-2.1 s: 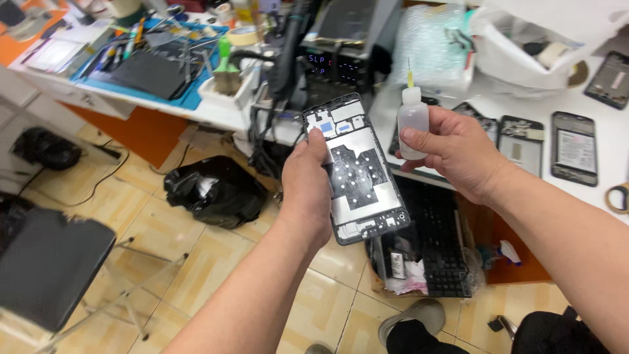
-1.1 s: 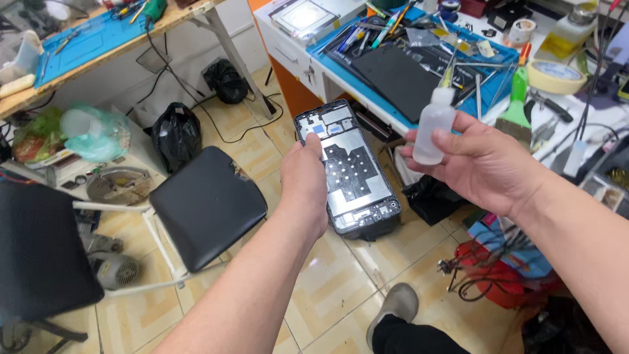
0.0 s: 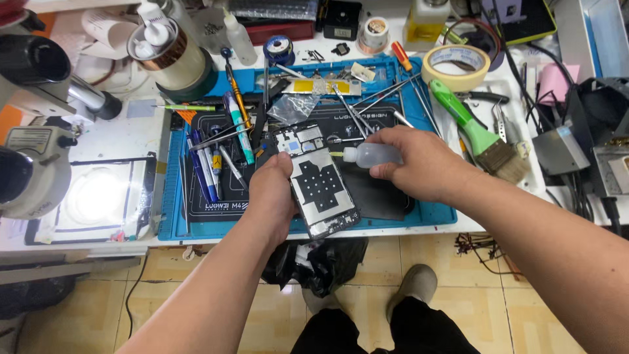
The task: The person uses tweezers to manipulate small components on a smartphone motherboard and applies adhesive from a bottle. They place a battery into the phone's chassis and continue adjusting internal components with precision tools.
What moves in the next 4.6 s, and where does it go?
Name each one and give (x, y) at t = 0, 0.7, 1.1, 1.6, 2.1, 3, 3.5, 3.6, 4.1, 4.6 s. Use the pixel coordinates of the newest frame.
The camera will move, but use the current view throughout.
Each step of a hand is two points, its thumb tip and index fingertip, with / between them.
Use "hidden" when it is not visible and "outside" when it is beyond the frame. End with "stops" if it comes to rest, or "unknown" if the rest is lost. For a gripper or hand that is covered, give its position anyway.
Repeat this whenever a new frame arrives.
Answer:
clear needle-tip squeeze bottle: (375, 155) (376, 156) (373, 155) (370, 153) (383, 138) (435, 77) (441, 95) stops
flat-tipped metal pry tool: (351, 111) (351, 111) (351, 111) (351, 111) (351, 111) (351, 111) (351, 111) (351, 111) (368, 110) (378, 105)
left hand: (284, 155)/(303, 155) (297, 155)/(315, 156) (298, 157)/(316, 157) (299, 157)/(317, 160) (298, 157)/(316, 159) (298, 155)/(310, 160) (303, 161)/(312, 160) (304, 163)/(312, 161) (299, 165)/(309, 161) (300, 169)/(305, 166)
right hand: (373, 174)/(368, 145) (379, 174)/(369, 146) (379, 173)/(369, 145) (382, 170)/(366, 142) (383, 157)/(383, 130) (428, 92)/(447, 76) (430, 111)/(454, 104) (428, 119)/(456, 111) (371, 134)/(390, 131) (374, 120)/(372, 130)

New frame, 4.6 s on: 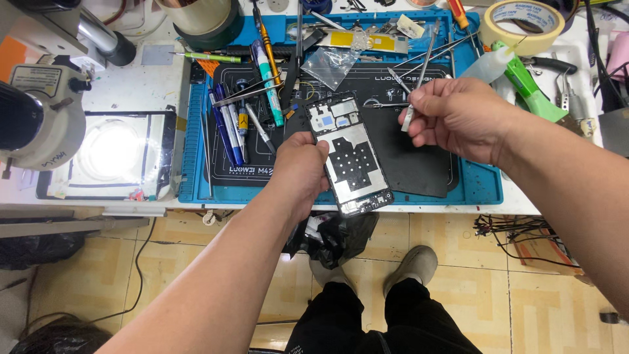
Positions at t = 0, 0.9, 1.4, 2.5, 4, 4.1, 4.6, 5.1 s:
opened smartphone chassis: (350, 154) (366, 150) stops
flat-tipped metal pry tool: (423, 75) (443, 81) (424, 62) (399, 22) (379, 18) (379, 15) (374, 12) (381, 6)
left hand: (326, 142)/(332, 139) (354, 149)/(320, 132) (354, 147)/(318, 131) stops
right hand: (413, 92)/(410, 104) (377, 122)/(390, 110) (368, 126)/(382, 117) stops

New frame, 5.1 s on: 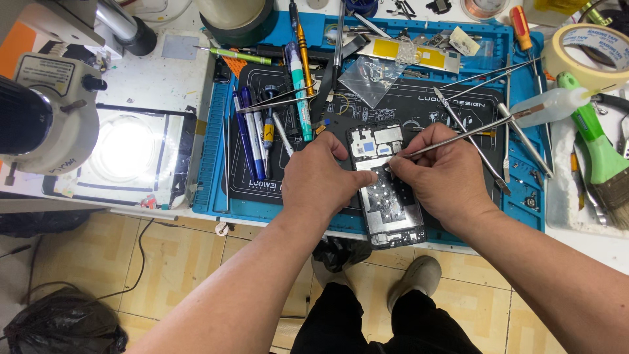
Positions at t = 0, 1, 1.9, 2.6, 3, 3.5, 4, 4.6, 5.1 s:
flat-tipped metal pry tool: (469, 133) (471, 137) (475, 135) (479, 140) (479, 140) (472, 136) (475, 138) (471, 144) (475, 145)
left hand: (374, 183)/(339, 161) (377, 186)/(345, 163) (378, 180)/(346, 164) (382, 181)/(349, 162) (379, 181)/(353, 155) (367, 188)/(374, 177) (363, 189)/(376, 180) (372, 188)/(330, 175) (375, 188)/(333, 180)
right hand: (392, 163)/(405, 157) (394, 165)/(409, 157) (400, 165)/(417, 158) (400, 164)/(418, 157) (402, 159)/(418, 150) (404, 157)/(420, 147) (402, 163)/(415, 154) (398, 172)/(414, 167) (401, 173)/(414, 169)

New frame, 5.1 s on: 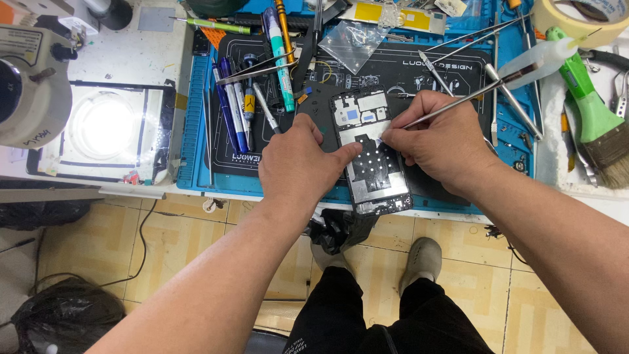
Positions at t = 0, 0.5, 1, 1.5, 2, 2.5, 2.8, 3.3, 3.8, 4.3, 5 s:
flat-tipped metal pry tool: (459, 101) (462, 108) (464, 110) (462, 115) (455, 108) (456, 104) (456, 107) (454, 102) (454, 105) (455, 102) (453, 107)

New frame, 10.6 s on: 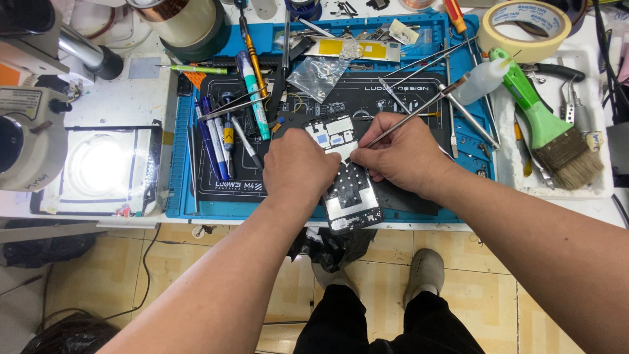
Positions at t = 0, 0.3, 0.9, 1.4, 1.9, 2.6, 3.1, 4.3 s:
opened smartphone chassis: (343, 173) (341, 173) (341, 175) (339, 178) (345, 173) (354, 176) (330, 177) (338, 164)
flat-tipped metal pry tool: (411, 116) (407, 117) (408, 116) (405, 118) (415, 110) (380, 83) (377, 145) (384, 172)
long metal tweezers: (427, 61) (427, 61) (427, 61) (427, 61) (427, 61) (427, 61) (427, 61) (388, 30)
left hand: (333, 160)/(317, 156) (319, 159)/(313, 154) (321, 161)/(305, 149) (325, 164)/(305, 150) (316, 152)/(297, 137) (348, 174)/(318, 166) (325, 166)/(319, 152) (311, 157)/(318, 131)
right hand: (351, 156)/(364, 150) (350, 156)/(364, 150) (352, 156)/(365, 153) (349, 161)/(361, 157) (357, 152)/(368, 144) (382, 144)/(369, 131) (402, 160)/(407, 156) (399, 43)/(402, 21)

